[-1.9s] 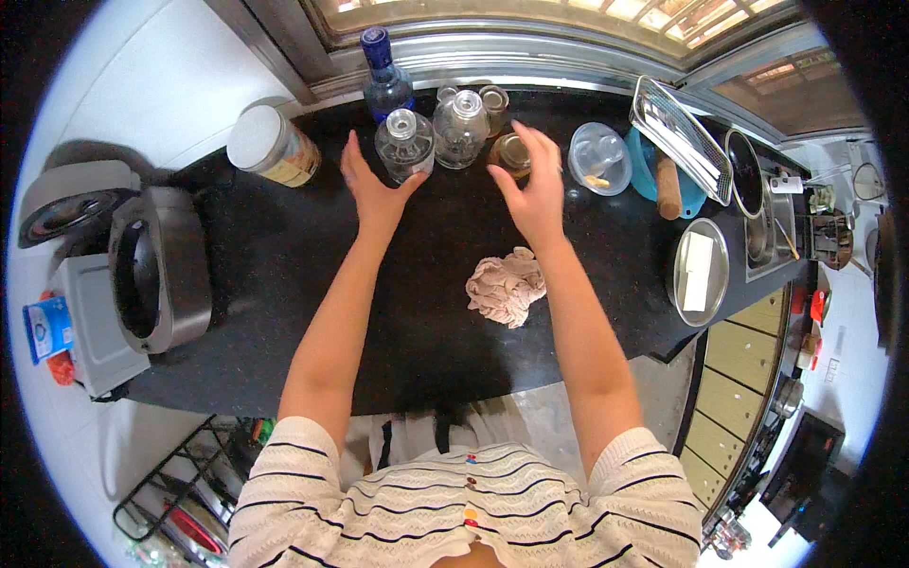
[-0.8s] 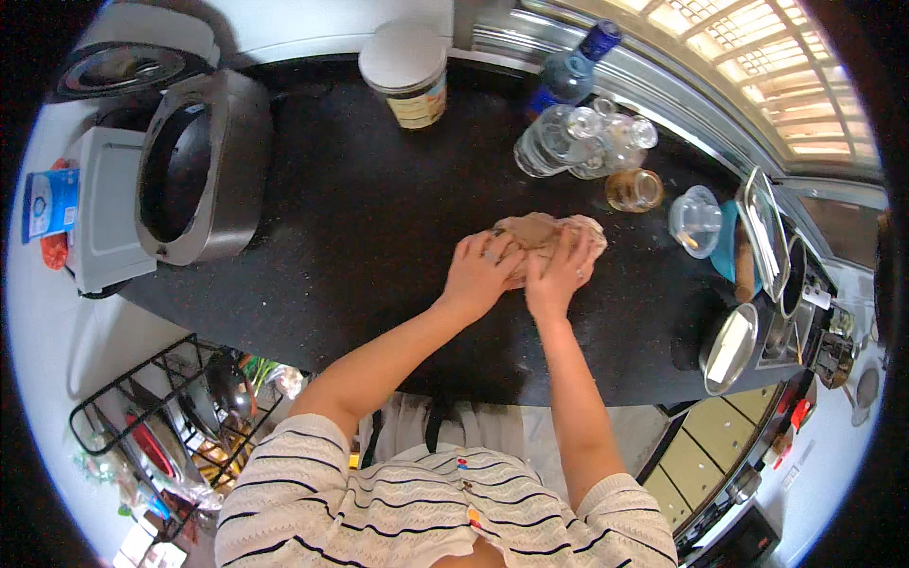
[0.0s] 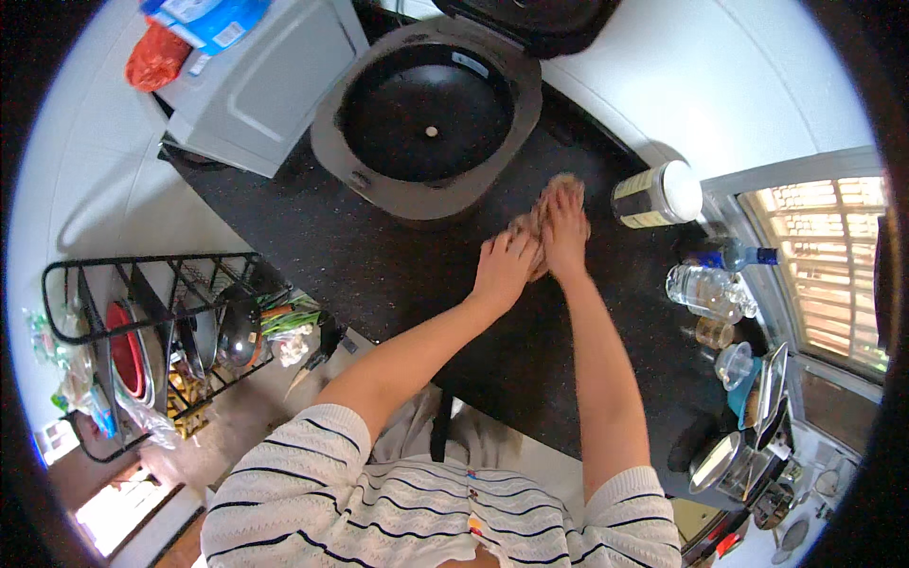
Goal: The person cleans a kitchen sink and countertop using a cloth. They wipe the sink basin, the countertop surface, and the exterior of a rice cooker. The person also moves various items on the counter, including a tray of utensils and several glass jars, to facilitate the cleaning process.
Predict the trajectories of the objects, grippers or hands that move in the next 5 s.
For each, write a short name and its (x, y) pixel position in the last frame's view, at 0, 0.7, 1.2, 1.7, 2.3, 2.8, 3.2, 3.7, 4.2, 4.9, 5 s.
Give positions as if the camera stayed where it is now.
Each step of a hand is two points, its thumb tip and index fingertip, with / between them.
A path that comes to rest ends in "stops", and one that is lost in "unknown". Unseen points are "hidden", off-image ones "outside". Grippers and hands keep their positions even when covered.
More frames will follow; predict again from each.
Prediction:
beige cleaning cloth: (540, 224) (485, 377) (471, 52) (409, 96) (496, 198) (476, 116) (399, 147) (444, 30) (503, 71) (510, 103) (486, 133)
left hand: (527, 267)/(533, 243) (481, 365)/(479, 339) (355, 164)/(324, 115) (357, 171)/(336, 112) (360, 170)/(335, 114) (372, 183)/(339, 135) (374, 176)/(343, 130) (364, 180)/(333, 132) (367, 180)/(338, 136) (369, 174)/(338, 133) (368, 172)/(337, 130)
right hand: (546, 224)/(553, 194) (502, 360)/(506, 333) (463, 89)/(517, 65) (400, 126)/(431, 93) (514, 178)/(528, 168) (475, 152)/(471, 129) (412, 159)/(422, 172) (437, 54)/(433, 23) (516, 80)/(524, 77) (525, 128)/(550, 116) (510, 158)/(537, 147)

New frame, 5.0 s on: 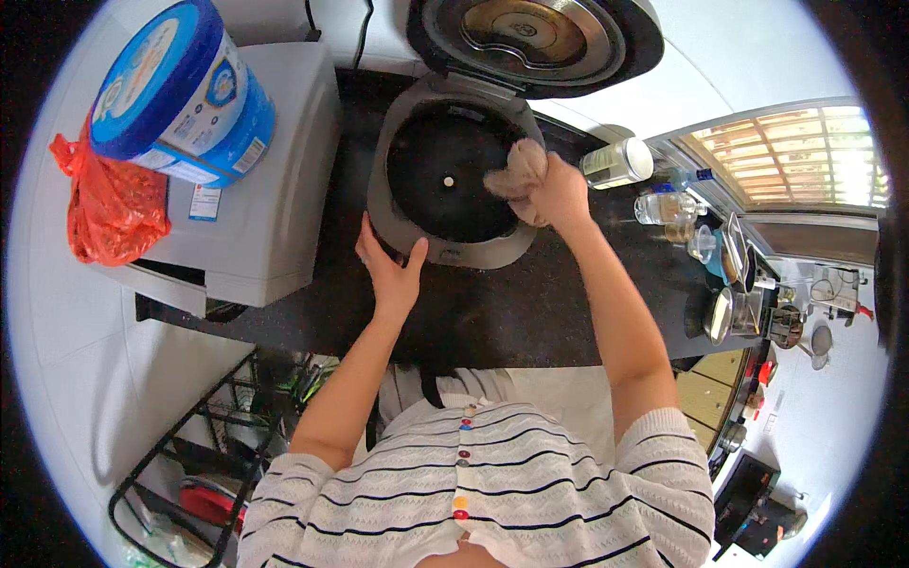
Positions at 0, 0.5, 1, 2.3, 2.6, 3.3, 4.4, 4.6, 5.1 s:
beige cleaning cloth: (521, 180) (491, 261) (470, 197) (405, 167) (407, 200) (565, 251) (458, 243) (402, 228) (600, 85)
left hand: (425, 241)/(366, 213) (489, 293)/(469, 226) (408, 128)/(410, 98) (389, 137)/(386, 126) (376, 195)/(364, 188) (565, 251)/(557, 219) (396, 247)/(378, 202) (378, 247)/(367, 200) (423, 17)/outside
right hand: (528, 186)/(542, 170) (512, 244)/(497, 224) (498, 269)/(502, 192) (431, 250)/(416, 233) (435, 243)/(427, 233) (567, 251)/(611, 202) (460, 242)/(468, 214) (409, 262)/(398, 229) (601, 95)/(644, 86)

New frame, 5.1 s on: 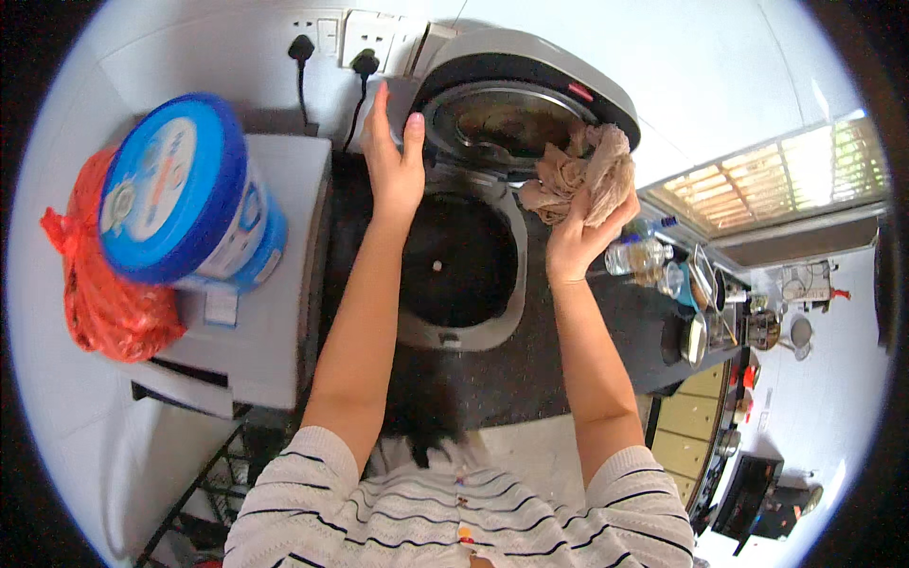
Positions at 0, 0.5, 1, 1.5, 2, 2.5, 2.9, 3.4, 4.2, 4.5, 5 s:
beige cleaning cloth: (582, 177) (504, 113) (485, 162) (529, 163) (454, 187) (539, 226) (603, 298) (536, 353) (537, 369) (547, 360) (575, 333)
grey Supor rice cooker: (447, 258) (441, 251) (446, 258) (448, 258) (444, 259) (449, 258) (447, 254) (444, 246) (442, 244) (443, 240) (468, 257)
left hand: (419, 114)/(384, 84) (420, 83)/(412, 70) (422, 83)/(413, 69) (419, 80)/(410, 69) (414, 80)/(406, 70) (410, 80)/(402, 68) (370, 163)/(384, 144) (402, 284)/(372, 229) (433, 338)/(381, 318) (430, 336)/(394, 322) (426, 276)/(391, 226)
right hand: (584, 187)/(621, 174) (466, 127)/(517, 92) (492, 183)/(480, 152) (528, 186)/(545, 150) (459, 190)/(447, 159) (549, 220)/(545, 201) (640, 271)/(605, 234) (544, 346)/(531, 304) (537, 363)/(533, 304) (548, 355)/(543, 294) (578, 326)/(582, 252)

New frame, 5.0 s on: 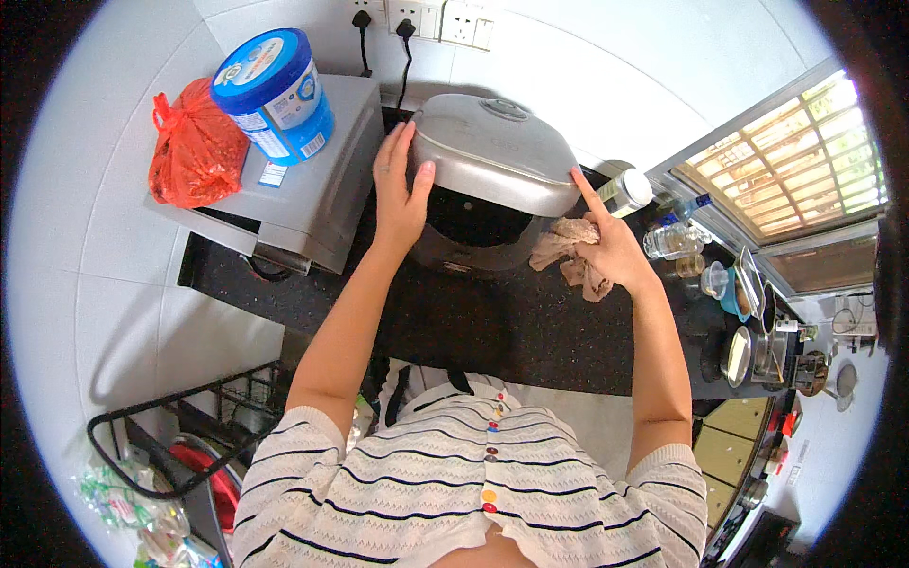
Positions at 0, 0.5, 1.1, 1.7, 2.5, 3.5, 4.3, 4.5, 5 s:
beige cleaning cloth: (572, 254) (536, 318) (536, 289) (527, 326) (524, 213) hidden (515, 248) (500, 263) (524, 175)
grey Supor rice cooker: (487, 187) (481, 190) (477, 191) (474, 219) (473, 215) (468, 225) (430, 265) (413, 286) (410, 299)
left hand: (430, 167)/(408, 127) (434, 231)/(408, 196) (427, 185)/(403, 166) (421, 224)/(395, 197) (439, 256)/(397, 201) (431, 256)/(388, 201) (386, 310)/(342, 253) (370, 337)/(322, 279) (422, 211)/(426, 162)
right hand: (577, 250)/(576, 172) (538, 310)/(534, 244) (541, 274)/(544, 230) (540, 313)/(539, 266) (522, 234)/(528, 216) (537, 191)/(531, 195) (505, 228)/(504, 232) (490, 250)/(491, 252) (540, 168)/(525, 161)

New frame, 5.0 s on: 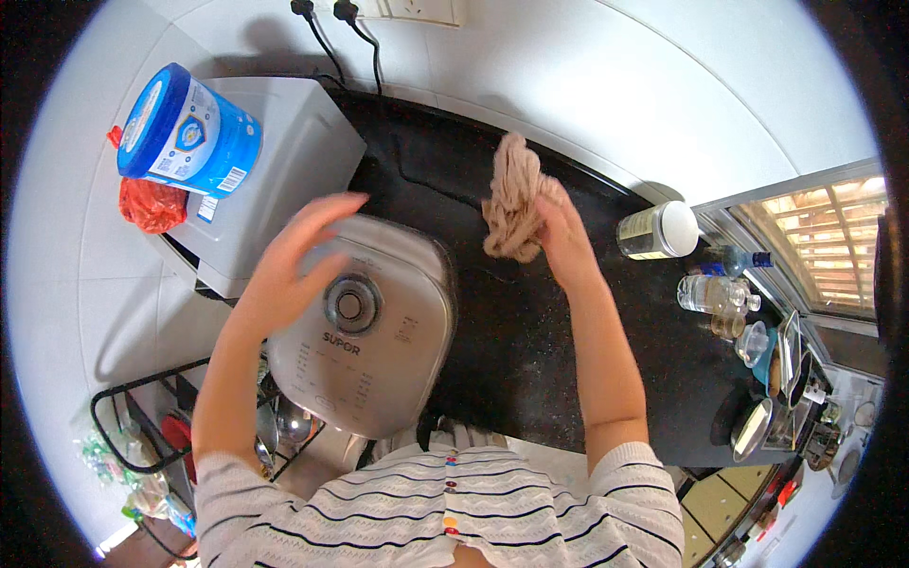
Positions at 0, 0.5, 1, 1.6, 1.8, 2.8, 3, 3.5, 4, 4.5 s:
beige cleaning cloth: (514, 202) (529, 157) (511, 188) (418, 154) (439, 165) (565, 364) (548, 218) (496, 169) (547, 213) (582, 120)
left hand: (343, 265)/(352, 199) (467, 149)/(481, 121) (479, 182)/(442, 142) (396, 159)/(393, 145) (430, 163)/(429, 152) (554, 371)/(546, 357) (530, 210)/(527, 194) (479, 170)/(475, 152) (530, 211)/(543, 186) (530, 108)/(544, 102)
right hand: (536, 195)/(521, 180) (624, 162)/(608, 155) (553, 216)/(591, 220) (421, 167)/(422, 149) (468, 162)/(470, 157) (580, 372)/(587, 358) (557, 244)/(567, 228) (510, 186)/(500, 172) (559, 233)/(553, 217) (584, 135)/(573, 109)

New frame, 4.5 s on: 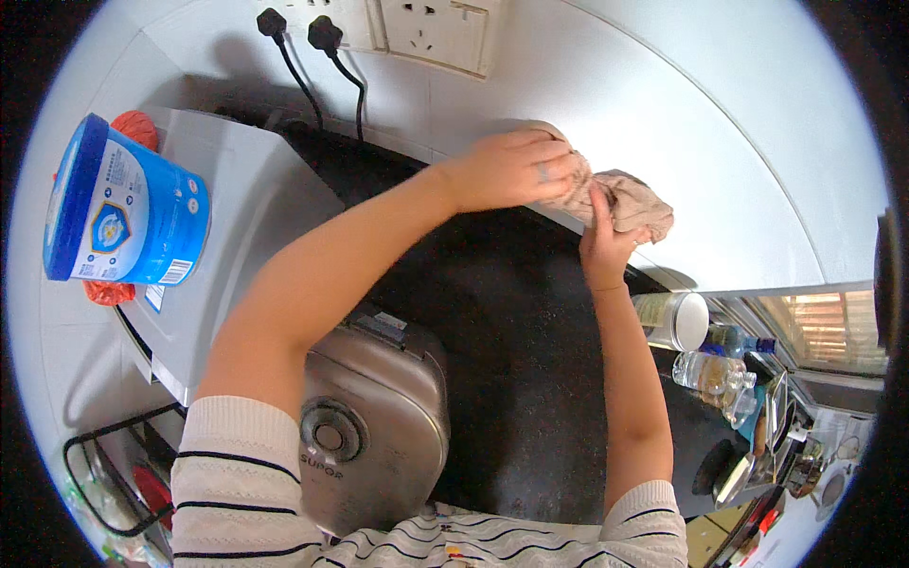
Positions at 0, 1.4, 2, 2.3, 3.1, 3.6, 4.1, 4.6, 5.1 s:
beige cleaning cloth: (604, 196) (426, 199) (560, 303) (547, 437) (568, 493) stops
grey Supor rice cooker: (362, 423) (362, 423) (362, 423) (362, 423) (352, 409) (366, 408) (430, 350) (459, 322) (435, 354)
left hand: (547, 181)/(566, 175) (386, 200)/(389, 186) (526, 307)/(533, 299) (522, 460)/(529, 446) (232, 411)/(239, 389) (254, 393)/(287, 387) (305, 338)/(335, 326) (324, 318)/(348, 306) (338, 406)/(396, 424)
right hand: (600, 210)/(594, 181) (425, 216)/(416, 207) (551, 339)/(551, 322) (551, 466)/(548, 454) (469, 415)/(452, 404) (458, 407)/(438, 393) (517, 355)/(504, 340) (551, 327)/(533, 318) (525, 411)/(542, 386)

